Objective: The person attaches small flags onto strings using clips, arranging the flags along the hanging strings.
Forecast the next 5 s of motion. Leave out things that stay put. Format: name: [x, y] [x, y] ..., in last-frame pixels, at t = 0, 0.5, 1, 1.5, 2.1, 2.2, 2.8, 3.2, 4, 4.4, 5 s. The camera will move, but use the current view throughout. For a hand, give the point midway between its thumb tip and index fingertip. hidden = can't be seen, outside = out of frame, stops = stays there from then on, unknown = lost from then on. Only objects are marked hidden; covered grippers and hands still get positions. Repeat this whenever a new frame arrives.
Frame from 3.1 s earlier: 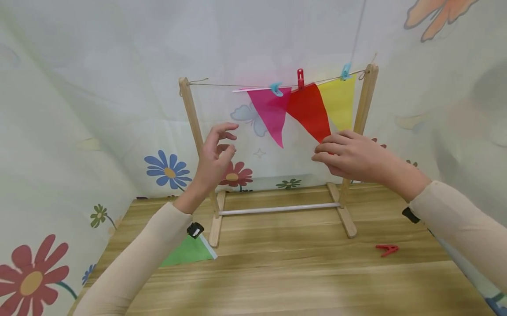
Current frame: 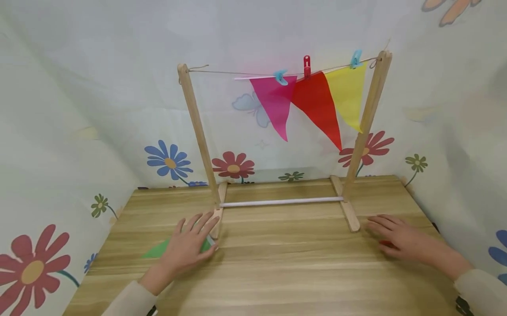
green triangular flag: [165, 249] [165, 249] [181, 240] [177, 235] [177, 233] [176, 233] [177, 231] [178, 231] [177, 233] [180, 230] [172, 227]
left hand: [214, 229] [207, 231] [209, 234] [201, 243] [196, 242] [198, 242] [199, 238] [196, 238] [200, 239] [199, 237] [193, 224]
right hand: [362, 232] [369, 237] [375, 246] [375, 233] [377, 240] [378, 239] stops

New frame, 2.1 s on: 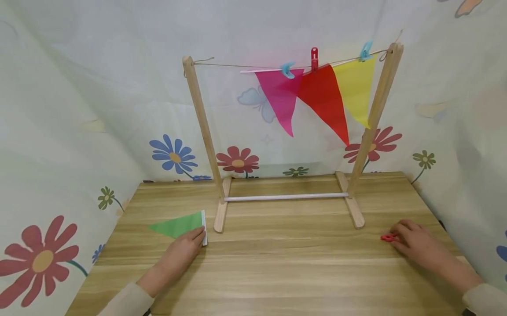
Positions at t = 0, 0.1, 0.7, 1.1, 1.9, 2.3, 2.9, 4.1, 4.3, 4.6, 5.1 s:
green triangular flag: [183, 226] [182, 227] [183, 224] [184, 224] [182, 226] [186, 224] [178, 220] [203, 222] [203, 222] [207, 214] [214, 206]
red clothespin: [389, 238] [389, 237] [391, 238] [391, 237] [391, 237] [390, 237] [390, 234] [384, 225] [381, 217] [375, 207] [371, 190]
left hand: [200, 235] [202, 235] [204, 231] [200, 231] [204, 233] [203, 231] [198, 217] [197, 222] [199, 218] [203, 209] [211, 198]
right hand: [382, 237] [383, 236] [385, 237] [386, 235] [386, 236] [387, 236] [385, 234] [380, 225] [377, 217] [370, 207] [367, 193]

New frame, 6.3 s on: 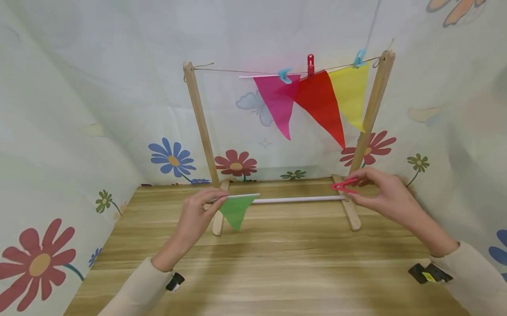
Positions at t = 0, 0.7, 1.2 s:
green triangular flag: [237, 209] [244, 195] [247, 188]
red clothespin: [343, 186] [326, 174] [313, 159]
left hand: [224, 195] [227, 181] [227, 168]
right hand: [340, 188] [325, 176] [311, 159]

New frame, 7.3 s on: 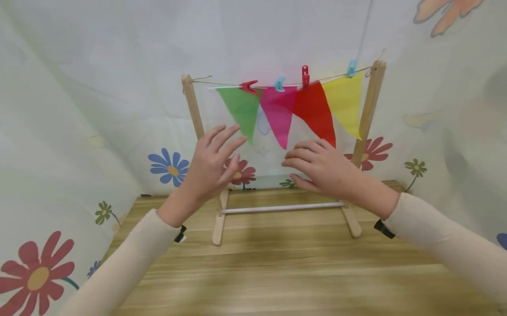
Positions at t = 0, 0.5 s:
left hand: [238, 147] [255, 183]
right hand: [282, 171] [289, 192]

